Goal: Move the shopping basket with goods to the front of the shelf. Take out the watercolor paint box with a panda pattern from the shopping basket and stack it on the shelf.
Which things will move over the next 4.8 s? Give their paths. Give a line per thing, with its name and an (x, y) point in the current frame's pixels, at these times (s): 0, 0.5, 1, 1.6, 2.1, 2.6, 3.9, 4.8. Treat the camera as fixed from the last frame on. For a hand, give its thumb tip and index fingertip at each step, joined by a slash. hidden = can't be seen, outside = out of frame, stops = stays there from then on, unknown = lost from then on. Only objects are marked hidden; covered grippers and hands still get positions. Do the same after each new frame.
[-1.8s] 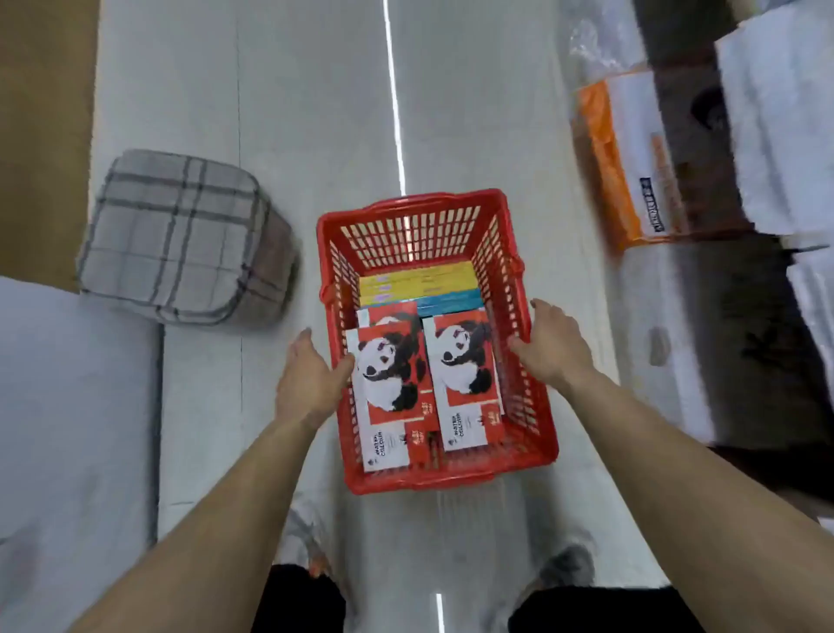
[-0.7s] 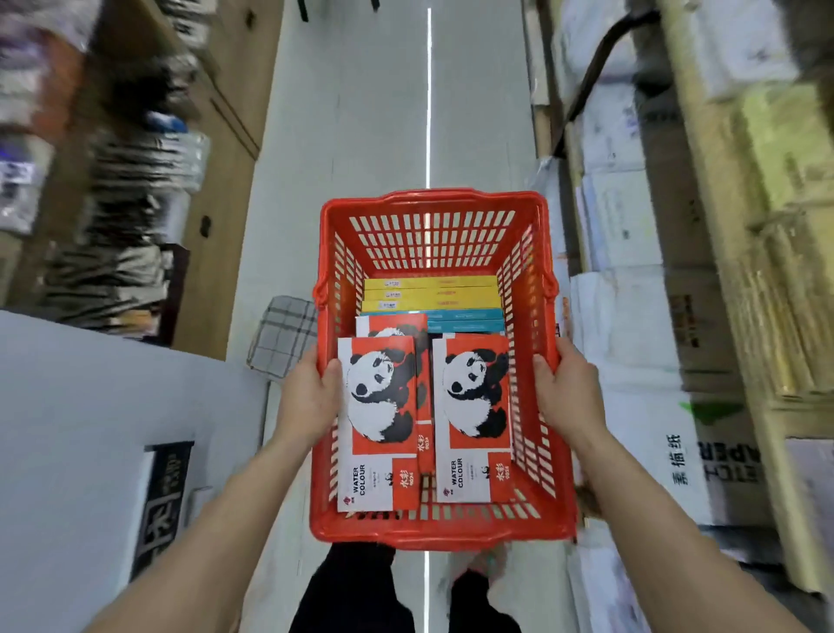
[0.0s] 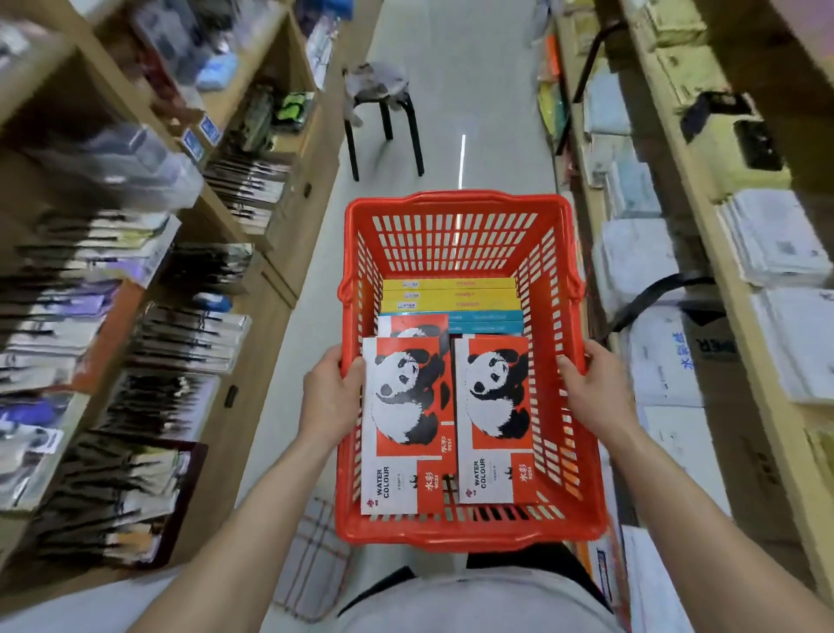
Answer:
red plastic shopping basket: (467, 372) (443, 133) (400, 26) outside (368, 19) (364, 2) stops
stack of panda watercolor boxes: (405, 422) (406, 175) (369, 53) (356, 18) (350, 36) (351, 36) (348, 27) outside
stack of panda watercolor boxes: (494, 418) (469, 160) (417, 45) (390, 11) (379, 34) (374, 16) (374, 15) (379, 43)
stack of yellow-pink and blue paint boxes: (451, 303) (427, 120) (396, 30) (374, 9) (371, 32) (368, 18) stops
left hand: (357, 357)/(364, 356) (365, 135)/(372, 137) (343, 20)/(347, 22) outside/(338, 1) (334, 23)/(336, 28) (334, 23)/(337, 9) (332, 19)/(335, 21) (375, 41)/(375, 47)
right hand: (559, 354)/(559, 345) (508, 112)/(507, 113) (451, 14)/(451, 17) outside (399, 15)/(400, 20) (350, 19)/(365, 25) (345, 22)/(356, 17) outside

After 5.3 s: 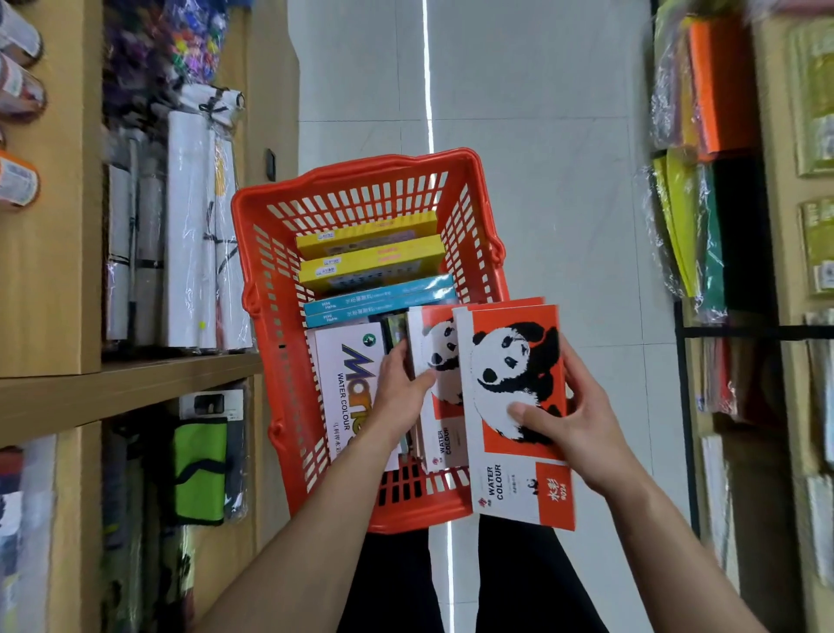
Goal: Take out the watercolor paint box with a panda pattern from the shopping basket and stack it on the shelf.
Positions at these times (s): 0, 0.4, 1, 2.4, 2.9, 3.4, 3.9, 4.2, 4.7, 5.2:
stack of panda watercolor boxes: (440, 385) (440, 385) (354, 415) hidden hidden hidden hidden hidden hidden hidden
left hand: (434, 368)/(407, 340) (461, 385)/(429, 336) (337, 412)/(307, 359) unknown
right hand: (512, 406)/(538, 327) (511, 406)/(541, 331) (493, 405)/(535, 328) unknown

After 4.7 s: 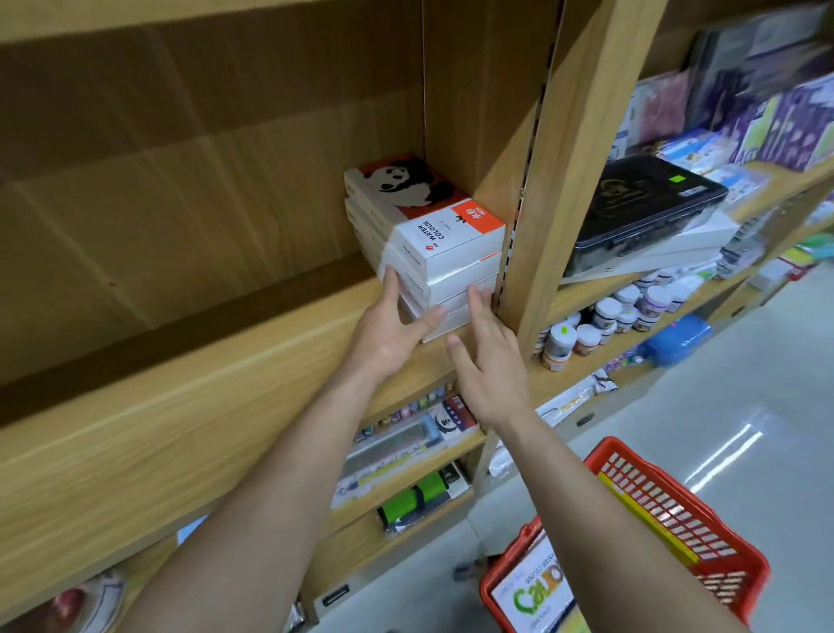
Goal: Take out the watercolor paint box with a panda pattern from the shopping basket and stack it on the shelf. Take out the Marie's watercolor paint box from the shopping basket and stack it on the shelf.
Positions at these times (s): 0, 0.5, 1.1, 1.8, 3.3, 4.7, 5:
stack of panda watercolor boxes: (427, 290) (426, 280) (448, 290) stops
stack of Marie's watercolor boxes: (537, 587) (537, 587) (537, 587) (554, 570) (559, 562) (664, 575) (660, 532)
left hand: (448, 305)/(403, 257) (438, 300)/(388, 242) (542, 542)/(536, 516) (536, 529)/(540, 505) (548, 549)/(540, 514) (639, 554)/(629, 543) (607, 527)/(609, 484)
right hand: (453, 334)/(474, 281) (467, 359)/(489, 310) (641, 559)/(658, 547) (552, 569)/(580, 571) (546, 562)/(593, 565) (651, 568)/(690, 535) (640, 512)/(662, 455)

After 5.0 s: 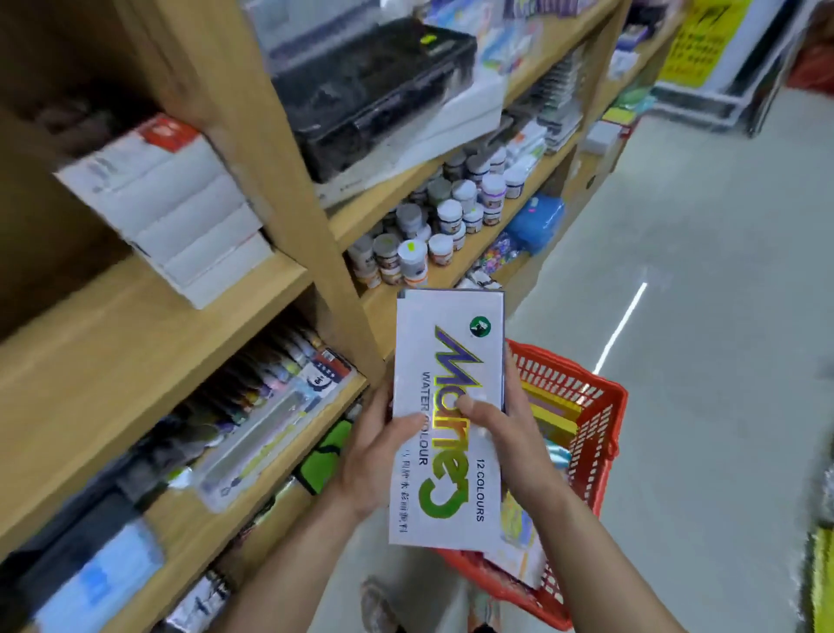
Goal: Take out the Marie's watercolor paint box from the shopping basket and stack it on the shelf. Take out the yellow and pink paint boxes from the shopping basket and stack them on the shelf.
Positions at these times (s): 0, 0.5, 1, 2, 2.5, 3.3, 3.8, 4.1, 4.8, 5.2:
stack of Marie's watercolor boxes: (447, 418) (21, 445) outside outside outside hidden hidden hidden hidden hidden
stack of yellow-pink and blue paint boxes: (547, 420) (547, 420) (547, 420) (547, 420) (547, 420) (547, 420) (520, 404) (511, 414) (519, 421) (518, 422)
left hand: (428, 428)/(430, 385) outside outside outside/(22, 276) outside (491, 445)/(480, 427) (496, 444)/(484, 421) (501, 443)/(484, 419) (510, 441)/(483, 411) (513, 443)/(481, 414)
right hand: (452, 401)/(477, 337) (6, 410)/(22, 311) outside/(12, 331) (136, 350)/(147, 275) (153, 358)/(162, 283) (558, 422)/(570, 408) (530, 406)/(551, 397) (526, 411)/(540, 419) (522, 405)/(518, 410) (518, 406)/(527, 407)

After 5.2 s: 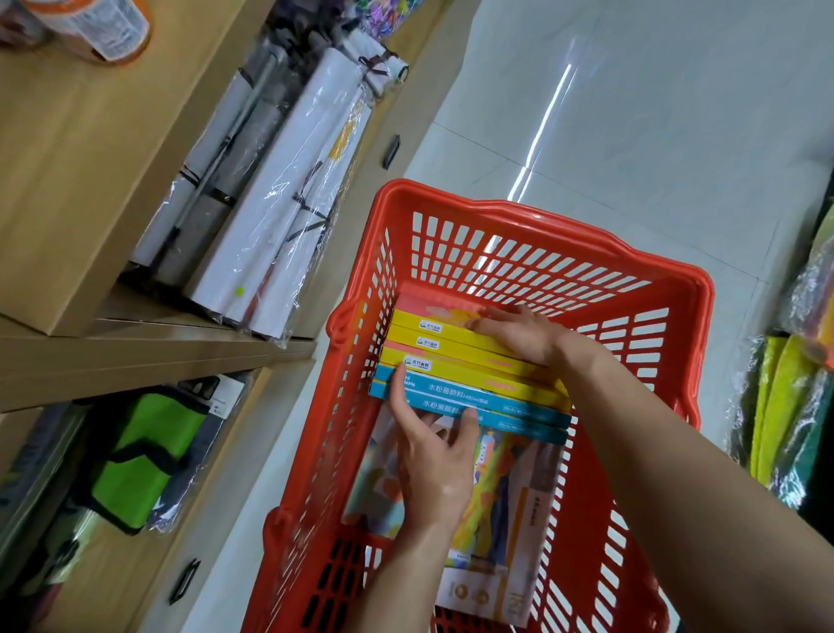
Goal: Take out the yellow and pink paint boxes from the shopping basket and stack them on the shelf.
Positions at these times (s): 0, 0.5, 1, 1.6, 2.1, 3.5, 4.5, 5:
stack of yellow-pink and blue paint boxes: (476, 367) (483, 384) (479, 409) (481, 416) (484, 466) hidden hidden hidden
left hand: (468, 407)/(400, 366) (474, 405)/(412, 379) (483, 413)/(404, 404) (477, 402)/(396, 403) (458, 470)/(400, 423) unknown
right hand: (468, 319)/(479, 307) (468, 338)/(487, 327) (466, 365)/(498, 348) (483, 370)/(504, 367) (488, 458)/(493, 411) unknown

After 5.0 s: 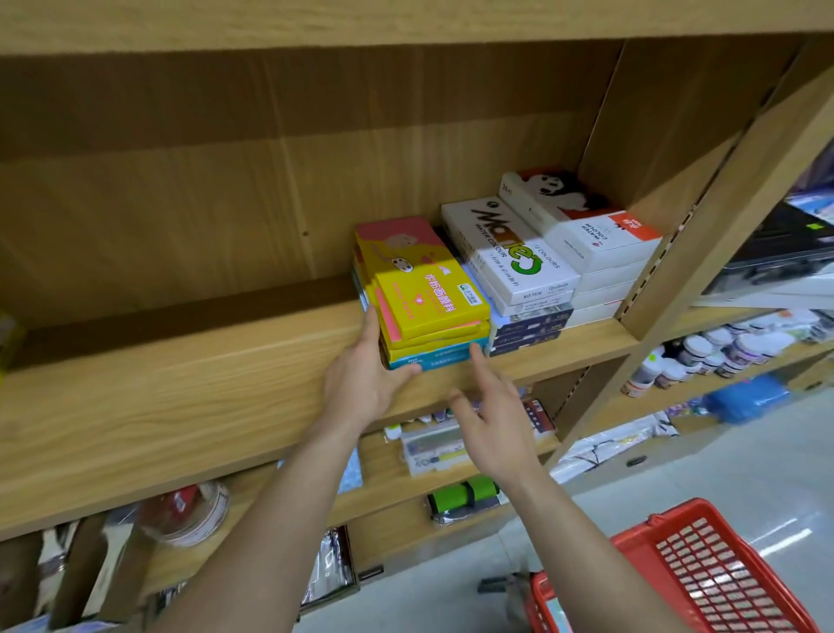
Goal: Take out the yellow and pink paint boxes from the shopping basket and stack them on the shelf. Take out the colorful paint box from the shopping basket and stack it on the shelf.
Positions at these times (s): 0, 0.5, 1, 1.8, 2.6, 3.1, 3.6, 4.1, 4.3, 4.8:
stack of colorful white-edged paint boxes: outside outside outside outside outside outside (580, 477) (290, 376) (300, 372) (290, 341)
left hand: (420, 364)/(376, 299) (429, 327)/(384, 290) (547, 478)/(541, 460) outside/(618, 627) outside (706, 620)/(698, 590) (564, 460)/(537, 413) (283, 346)/(278, 347) (286, 342)/(288, 347) (315, 407)/(286, 344)
right hand: (455, 387)/(476, 338) (471, 366)/(488, 315) (591, 447)/(594, 428) outside outside outside/(739, 620) (578, 463)/(597, 406) (315, 342)/(316, 326) (318, 339)/(317, 330) (343, 365)/(335, 352)

